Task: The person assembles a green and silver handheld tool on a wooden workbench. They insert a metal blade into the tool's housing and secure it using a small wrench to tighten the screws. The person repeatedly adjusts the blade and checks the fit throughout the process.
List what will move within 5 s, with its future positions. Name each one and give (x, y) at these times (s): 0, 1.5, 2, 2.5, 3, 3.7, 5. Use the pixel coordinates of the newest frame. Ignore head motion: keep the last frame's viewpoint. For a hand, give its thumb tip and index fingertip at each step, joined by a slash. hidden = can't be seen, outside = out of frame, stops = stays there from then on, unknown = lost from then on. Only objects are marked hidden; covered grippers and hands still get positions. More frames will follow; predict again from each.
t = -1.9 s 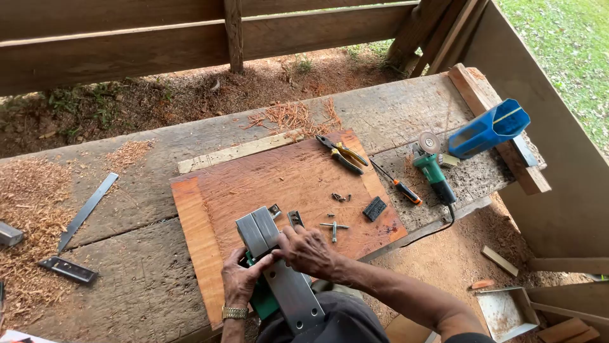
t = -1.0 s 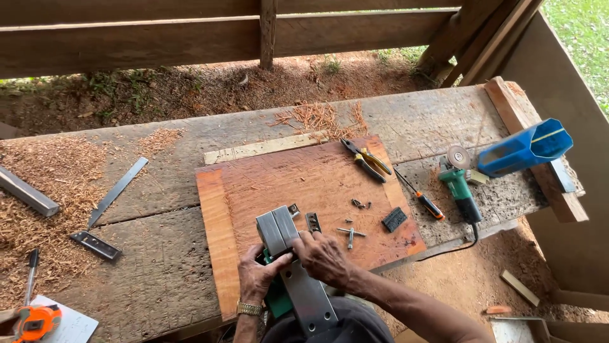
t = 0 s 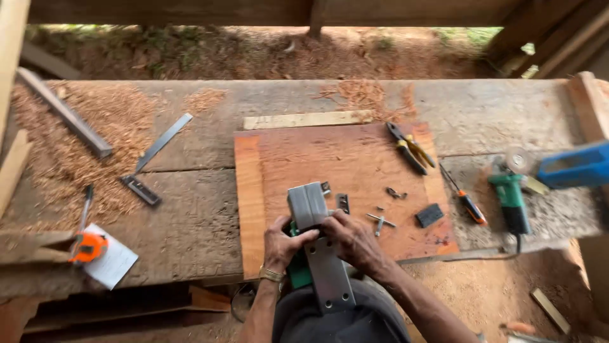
left hand: (315, 236)/(298, 225) (316, 243)/(300, 234) (310, 244)/(296, 233) (304, 249)/(291, 230) (304, 250)/(291, 228) (304, 253)/(293, 232) (305, 247)/(298, 230)
right hand: (329, 235)/(327, 228) (323, 232)/(326, 227) (398, 207)/(397, 204) (319, 245)/(317, 234) (308, 244)/(305, 237) (311, 247)/(301, 243) (310, 246)/(318, 242)

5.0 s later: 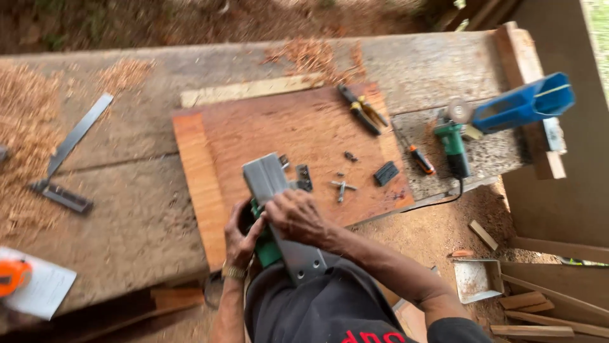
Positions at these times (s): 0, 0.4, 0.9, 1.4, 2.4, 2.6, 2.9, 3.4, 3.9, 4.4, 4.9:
left hand: (264, 216)/(254, 198) (267, 216)/(256, 193) (271, 216)/(258, 190) (270, 213)/(258, 188) (265, 209)/(253, 185) (265, 210)/(252, 186) (267, 213)/(254, 188) stops
right hand: (269, 215)/(276, 210) (271, 218)/(273, 205) (264, 214)/(285, 205) (270, 213)/(278, 201) (271, 209)/(274, 200) (264, 204)/(272, 197) (264, 209)/(270, 197) (266, 211)/(270, 198) (263, 207)/(272, 198) stops

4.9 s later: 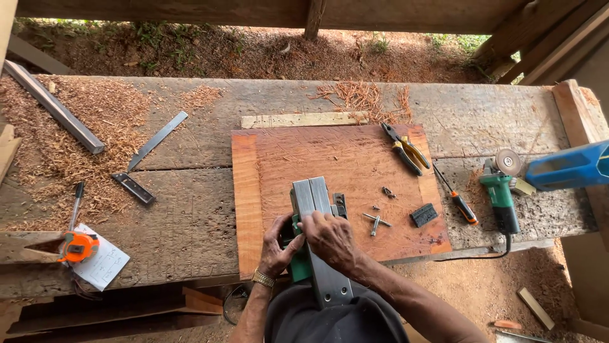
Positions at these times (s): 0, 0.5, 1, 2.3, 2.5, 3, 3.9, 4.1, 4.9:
green and silver electric planer: (319, 241) (318, 246) (317, 245) (313, 246) (313, 244) (314, 248) (310, 248) (310, 249) (319, 245)
small metal bolt: hidden hidden hidden (381, 207) (381, 207) (381, 207) (381, 207) (381, 207) (329, 239)
left hand: (303, 237)/(294, 213) (302, 240)/(294, 216) (300, 246)/(289, 224) (299, 252)/(287, 230) (299, 252)/(287, 230) (300, 255)/(289, 233) (298, 256)/(288, 236) (300, 241)/(289, 234) (308, 243)/(295, 233)
right hand: (303, 229)/(311, 223) (305, 232)/(310, 227) (304, 239)/(305, 231) (300, 243)/(302, 237) (300, 243)/(306, 238) (302, 243)/(304, 237) (302, 243)/(303, 235) (382, 209)/(384, 206) (335, 245)/(338, 237)

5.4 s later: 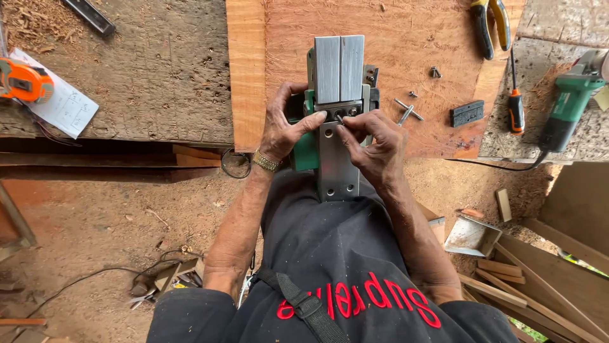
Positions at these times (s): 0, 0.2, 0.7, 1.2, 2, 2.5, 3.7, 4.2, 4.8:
small metal bolt: hidden hidden hidden hidden hidden hidden (321, 103) (327, 113) (326, 116)
small metal bolt: (339, 118) (340, 116) (417, 116) (422, 110) (428, 102) stops
right hand: (339, 129)/(346, 122) (340, 127)/(346, 118) (421, 116)/(418, 106) (414, 103)/(421, 95) (362, 114)/(379, 85) (356, 109)/(364, 103) (336, 116)/(330, 112) (338, 120)/(337, 108) (361, 120)/(379, 89)

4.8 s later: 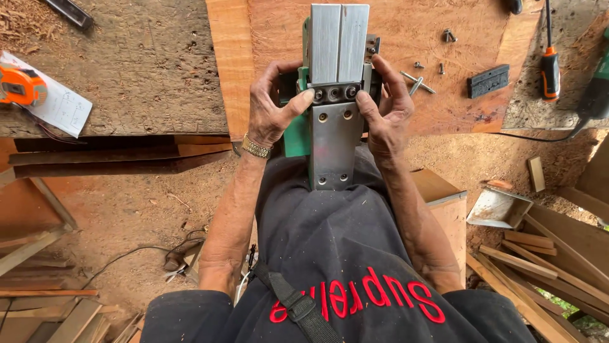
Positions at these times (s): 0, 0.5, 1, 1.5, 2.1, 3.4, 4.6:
small metal bolt: (319, 94) (319, 95) (311, 88) (317, 92) (310, 85) hidden hidden
small metal bolt: (442, 69) (442, 69) (442, 69) (442, 69) (442, 69) hidden (335, 100)
left hand: (311, 94)/(303, 67) (316, 96)/(304, 68) (310, 93)/(300, 70) (315, 97)/(306, 67) (310, 92)/(302, 65) (315, 99)/(295, 79) (322, 99)/(303, 74)
right hand: (358, 96)/(378, 59) (359, 94)/(376, 60) (320, 97)/(318, 87) (324, 98)/(324, 90) (314, 92)/(320, 92) (423, 77)/(439, 74) (344, 114)/(344, 103)

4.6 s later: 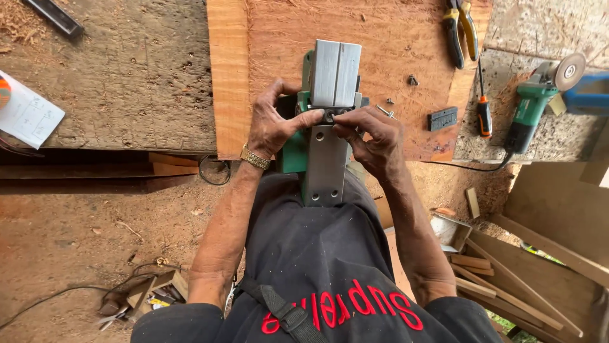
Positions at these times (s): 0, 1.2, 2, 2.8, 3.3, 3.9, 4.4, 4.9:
right hand: (338, 129)/(339, 119) (335, 121)/(337, 114) (335, 123)/(340, 116) (323, 114)/(349, 121) (320, 118)/(348, 120) (336, 114)/(346, 119) (335, 119)/(343, 116) (336, 126)/(340, 116)

